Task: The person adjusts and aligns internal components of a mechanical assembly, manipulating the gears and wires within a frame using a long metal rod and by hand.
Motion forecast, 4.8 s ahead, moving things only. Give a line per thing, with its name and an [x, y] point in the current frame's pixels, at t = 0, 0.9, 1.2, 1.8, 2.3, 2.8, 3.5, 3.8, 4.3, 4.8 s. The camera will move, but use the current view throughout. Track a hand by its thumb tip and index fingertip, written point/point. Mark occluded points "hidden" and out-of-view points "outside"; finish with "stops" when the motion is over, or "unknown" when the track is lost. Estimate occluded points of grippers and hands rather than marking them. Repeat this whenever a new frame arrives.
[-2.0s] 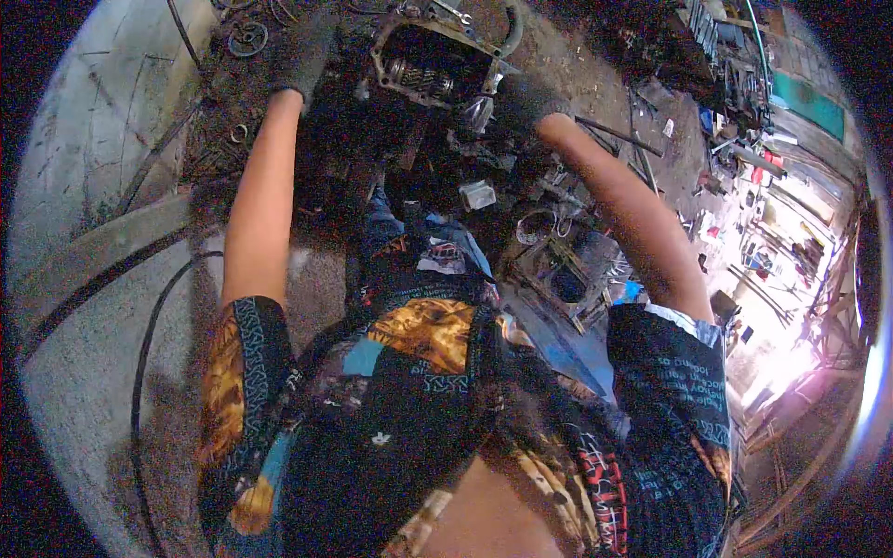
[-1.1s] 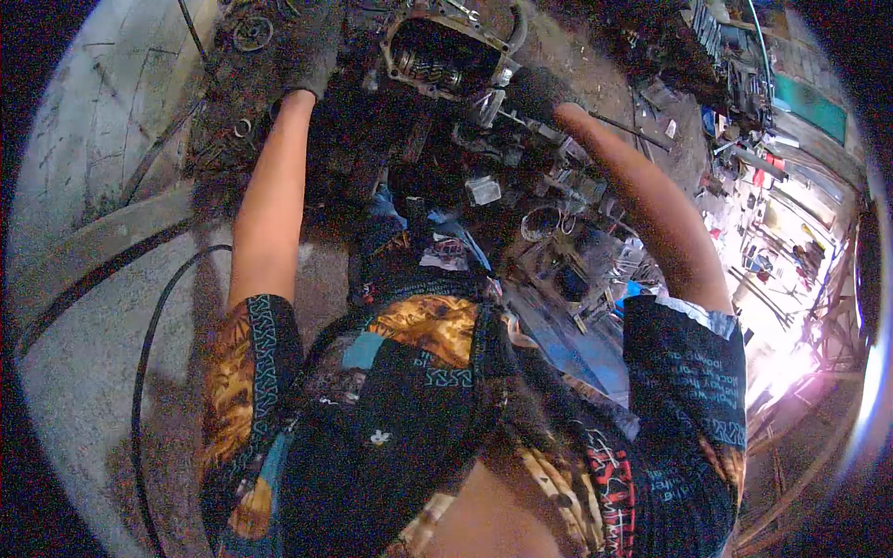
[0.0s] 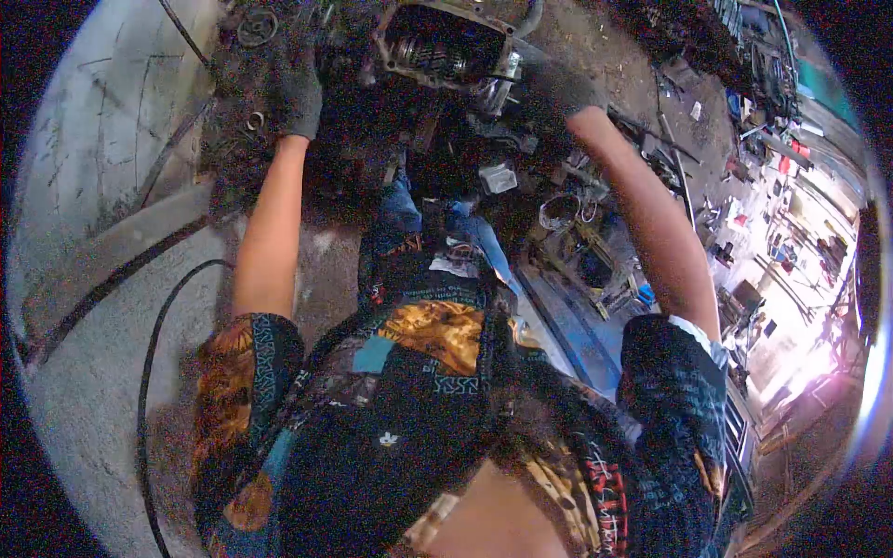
thin metal rod: [603, 112] [598, 106] [599, 100] [601, 102] [603, 98] [604, 92] [573, 100] [555, 66] [582, 74] [580, 102]
left hand: [312, 50]/[291, 28] [309, 47]/[310, 25] [326, 11]/[319, 1] [319, 41]/[309, 20] [323, 31]/[319, 5] [315, 43]/[303, 29] [312, 49]/[291, 32] [315, 52]/[299, 31] [312, 43]/[297, 24] [316, 36]/[291, 25]
right hand: [522, 93]/[527, 79] [525, 78]/[533, 75] [521, 78]/[529, 72] [523, 86]/[527, 72] [521, 81]/[528, 72] [525, 78]/[534, 73] [596, 78]/[593, 48] [586, 67]/[591, 46] [574, 74]/[586, 69] [552, 106]/[553, 81]

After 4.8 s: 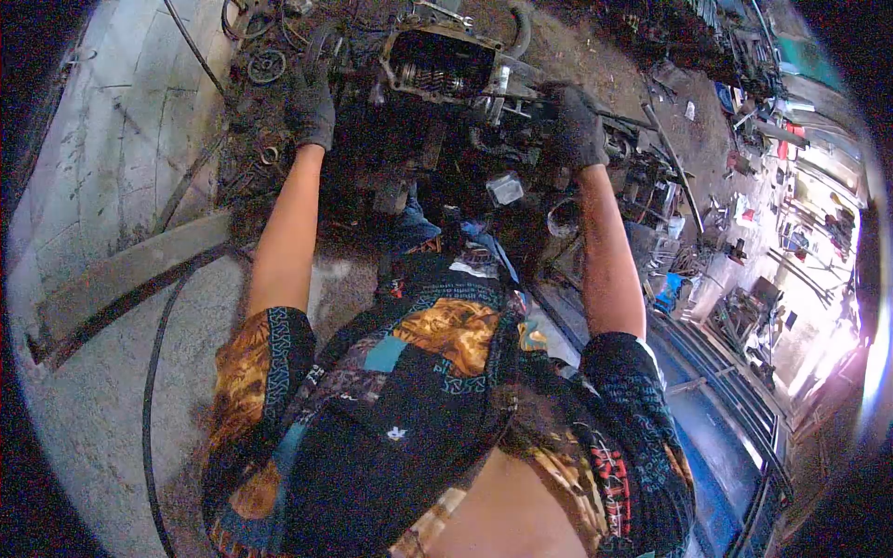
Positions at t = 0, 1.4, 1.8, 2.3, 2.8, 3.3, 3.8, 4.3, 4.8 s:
spoked metal pulley wheel: [321, 56] [321, 56] [323, 53] [327, 54] [316, 54] [333, 53] [398, 93] stops
thin metal rod: [569, 106] [567, 111] [570, 112] [573, 90] [575, 91] [576, 111] [629, 176] [576, 190] [554, 183]
left hand: [327, 67]/[304, 58] [324, 97]/[304, 74] [318, 85]/[298, 65] [325, 45]/[333, 20] [308, 87]/[306, 58] [323, 60]/[305, 47] [420, 50]/[398, 20] [467, 110]/[452, 79] [399, 166]/[373, 137]
right hand: [545, 113]/[543, 90] [548, 115]/[549, 97] [545, 107]/[548, 92] [546, 97]/[550, 86] [549, 92]/[549, 85] [577, 127]/[575, 104] [623, 221]/[631, 202] [578, 220]/[579, 217] [577, 172]/[590, 168]

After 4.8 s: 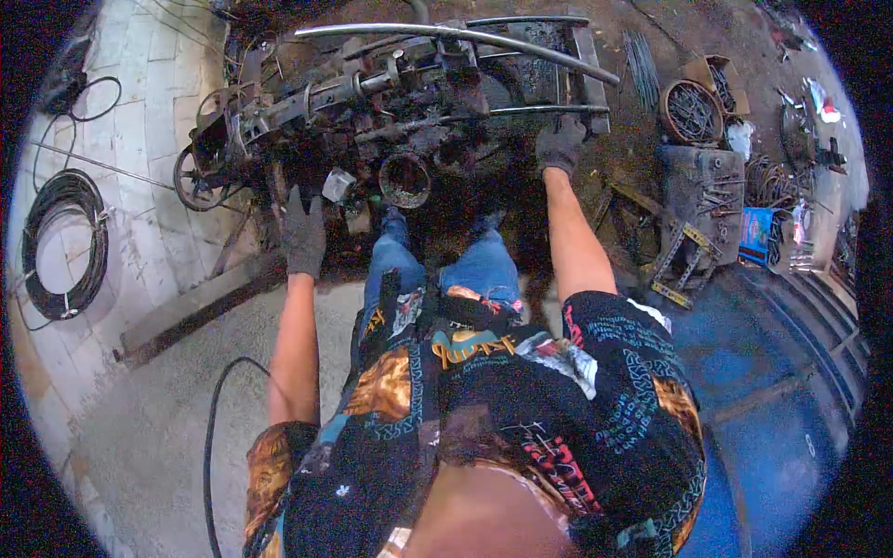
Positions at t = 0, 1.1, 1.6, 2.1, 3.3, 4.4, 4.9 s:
thin metal rod: [541, 145] hidden [570, 156] stops
long steel lever bar: [467, 35] [551, 42] [529, 32] [500, 18] [513, 14] [505, 23] [506, 24]
green switch lever: hidden [374, 205] [351, 217] [362, 205] [363, 200] [367, 203] [364, 216]
left hand: [317, 199]/[295, 186] [398, 198]/[382, 189] [357, 211]/[348, 209] [358, 213]/[343, 194] [374, 190]/[365, 194] [381, 195]/[365, 197] [394, 209]/[379, 194]
right hand: [546, 121]/[561, 110] [448, 39]/[453, 18] [453, 28]/[463, 23] [461, 16]/[468, 9] [499, 11]/[508, 13] [556, 36]/[546, 21] [578, 42]/[570, 29]

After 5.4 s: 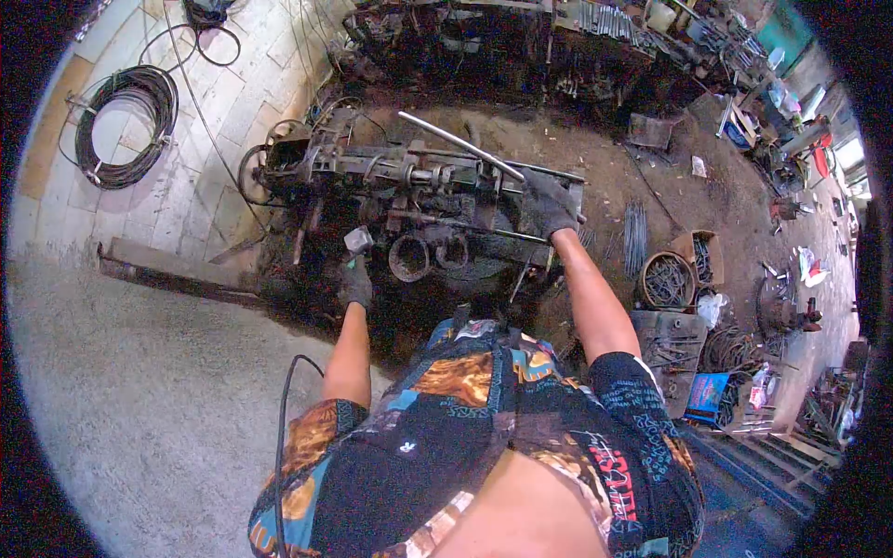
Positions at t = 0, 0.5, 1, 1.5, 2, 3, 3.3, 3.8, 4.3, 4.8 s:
left hand: [369, 264]/[367, 254] [365, 266]/[360, 259] [368, 260]/[357, 258] [365, 259]/[351, 261] stops
right hand: [528, 185]/[526, 177] [526, 187]/[528, 175] [529, 187]/[532, 176] [530, 189]/[533, 175] [530, 187]/[534, 177] [534, 188]/[535, 175] [534, 190]/[533, 176] [521, 192]/[528, 177] [497, 175]/[510, 172] [503, 171]/[512, 168]

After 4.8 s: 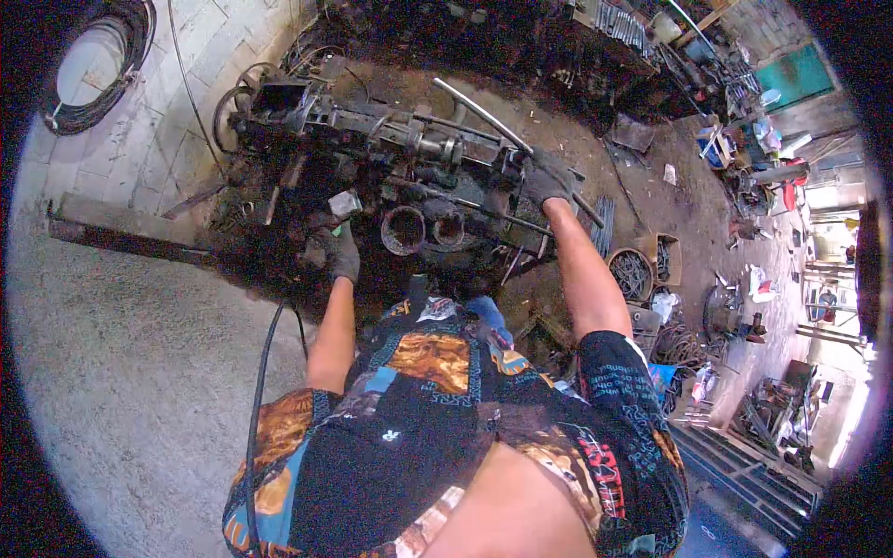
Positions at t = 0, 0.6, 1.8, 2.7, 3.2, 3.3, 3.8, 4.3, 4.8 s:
right hand: [528, 160]/[534, 157] [531, 162]/[536, 159] [537, 163]/[543, 160] [539, 164]/[543, 159] [538, 164]/[544, 158] [538, 164]/[544, 160] [540, 163]/[544, 158] [541, 164]/[545, 159] [545, 167]/[549, 156]

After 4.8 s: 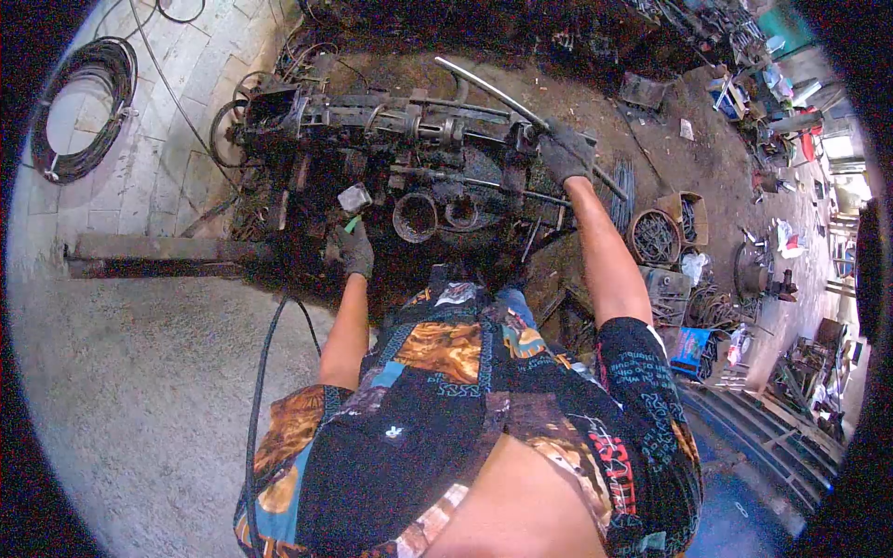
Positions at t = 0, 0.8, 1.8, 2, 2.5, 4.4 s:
green switch lever: [352, 223] [354, 223] [372, 214] [375, 217] hidden hidden
left hand: [360, 223]/[338, 225] [363, 234]/[341, 223] [387, 228]/[386, 216] [374, 215]/[369, 212] [386, 109]/[377, 100] unknown
right hand: [547, 136]/[549, 124] [541, 135]/[547, 129] [536, 136]/[544, 126] [538, 136]/[547, 124] [614, 141]/[603, 140] unknown

